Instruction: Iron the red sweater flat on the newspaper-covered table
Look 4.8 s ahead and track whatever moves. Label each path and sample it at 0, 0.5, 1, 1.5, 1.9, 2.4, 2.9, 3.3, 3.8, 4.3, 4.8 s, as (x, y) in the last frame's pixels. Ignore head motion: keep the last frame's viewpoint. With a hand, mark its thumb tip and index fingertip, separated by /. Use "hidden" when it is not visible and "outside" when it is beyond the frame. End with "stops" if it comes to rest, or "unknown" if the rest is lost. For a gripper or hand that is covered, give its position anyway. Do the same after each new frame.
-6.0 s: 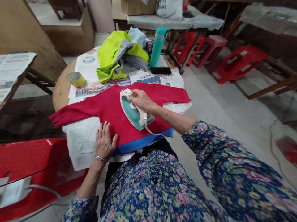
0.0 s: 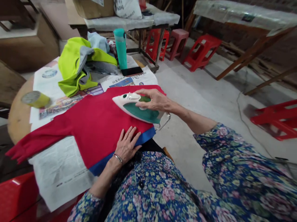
teal and white clothes iron: (138, 107) (130, 129) (117, 138) (114, 152) (124, 138) (112, 116) (101, 125) (99, 108) (110, 142) (111, 113) (114, 125)
left hand: (137, 143)/(140, 133) (120, 157)/(109, 147) (90, 159)/(90, 155) (89, 156)/(90, 154) (88, 156)/(90, 155) (88, 155)/(89, 155) (89, 156)/(89, 156) (89, 155)/(88, 157) (88, 156)/(87, 157) (87, 155)/(85, 157) (88, 104)/(85, 102)
right hand: (135, 106)/(131, 97) (127, 134)/(119, 128) (118, 142)/(107, 138) (116, 164)/(104, 161) (123, 141)/(114, 136) (98, 109)/(103, 108) (91, 125)/(93, 122) (82, 101)/(87, 100) (104, 144)/(101, 136) (97, 107)/(102, 106) (105, 124)/(104, 118)

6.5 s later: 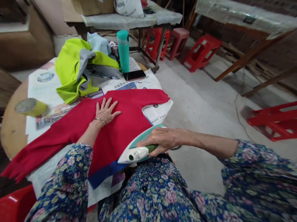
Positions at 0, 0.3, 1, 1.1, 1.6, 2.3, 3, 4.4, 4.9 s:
teal and white clothes iron: (142, 147) (151, 117) (137, 100) (137, 100) (144, 117) (140, 105) stops
left hand: (118, 111)/(117, 102) (126, 119)/(126, 112) (147, 146)/(151, 134) (147, 145)/(152, 135) (146, 146)/(151, 134) (145, 147)/(148, 133) (145, 145)/(148, 133) stops
right hand: (147, 156)/(135, 153) (145, 114)/(141, 107) (133, 93)/(129, 86) (132, 91)/(129, 84) (140, 111)/(135, 101) (134, 97)/(134, 88) stops

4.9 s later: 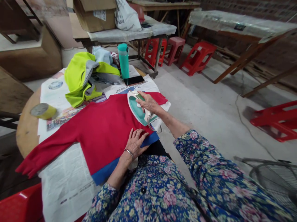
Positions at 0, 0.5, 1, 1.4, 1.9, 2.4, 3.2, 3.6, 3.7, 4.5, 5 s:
teal and white clothes iron: (141, 108) (142, 113) (144, 114) (144, 113) (143, 114) (143, 116) (149, 115) (145, 110) (147, 107) (142, 114) (143, 114)
right hand: (135, 100)/(135, 92) (136, 107)/(133, 97) (139, 106)/(136, 96) (138, 107)/(134, 96) (138, 109)/(134, 99) (140, 111)/(134, 101) (146, 111)/(141, 101) (141, 102)/(141, 93) (144, 99)/(146, 90) (138, 108)/(133, 97) (136, 108)/(133, 97)

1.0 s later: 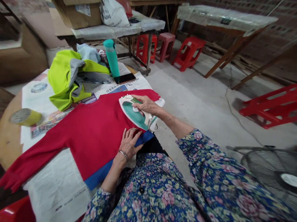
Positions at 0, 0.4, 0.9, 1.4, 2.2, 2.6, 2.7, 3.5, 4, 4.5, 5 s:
teal and white clothes iron: (137, 112) (136, 112) (135, 113) (135, 114) (142, 113) (138, 108) (139, 105) (135, 112) stops
right hand: (130, 105)/(127, 95) (129, 106)/(125, 95) (130, 108)/(125, 98) (132, 110)/(126, 100) (138, 109)/(133, 99) (133, 100)/(132, 91) (136, 97)/(137, 88) (129, 107)/(124, 96) (128, 107)/(124, 96) (129, 107)/(125, 96) (133, 108)/(129, 97)

